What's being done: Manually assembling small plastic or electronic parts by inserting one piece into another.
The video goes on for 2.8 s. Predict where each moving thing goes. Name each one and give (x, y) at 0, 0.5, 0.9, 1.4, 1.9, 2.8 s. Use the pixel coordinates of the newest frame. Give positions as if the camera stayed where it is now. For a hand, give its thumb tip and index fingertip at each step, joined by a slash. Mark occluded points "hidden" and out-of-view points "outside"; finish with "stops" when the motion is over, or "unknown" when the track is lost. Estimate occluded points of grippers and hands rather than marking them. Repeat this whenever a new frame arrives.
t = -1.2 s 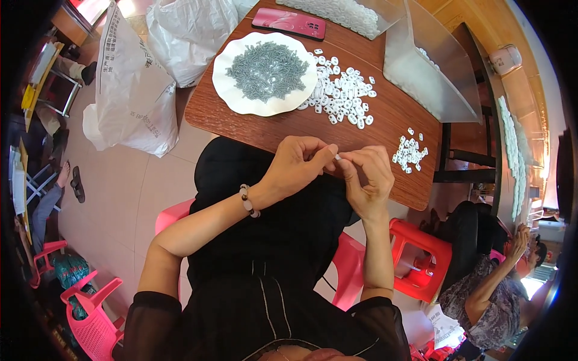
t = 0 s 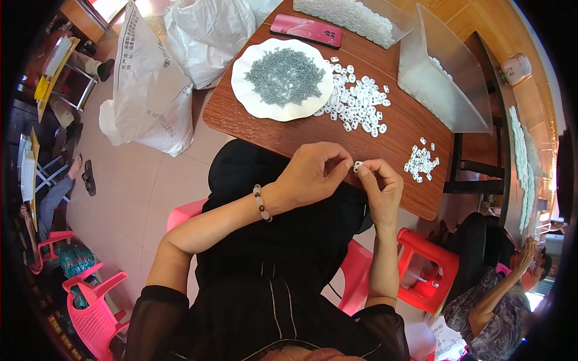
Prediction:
tiny grey pin: hidden hidden hidden (289, 74) (347, 150) (351, 163)
left hand: (350, 164)/(347, 164) (270, 97)/(265, 93) (281, 88)/(278, 89) (287, 73)/(289, 74) (345, 145)/(344, 149) (349, 159)/(347, 166)

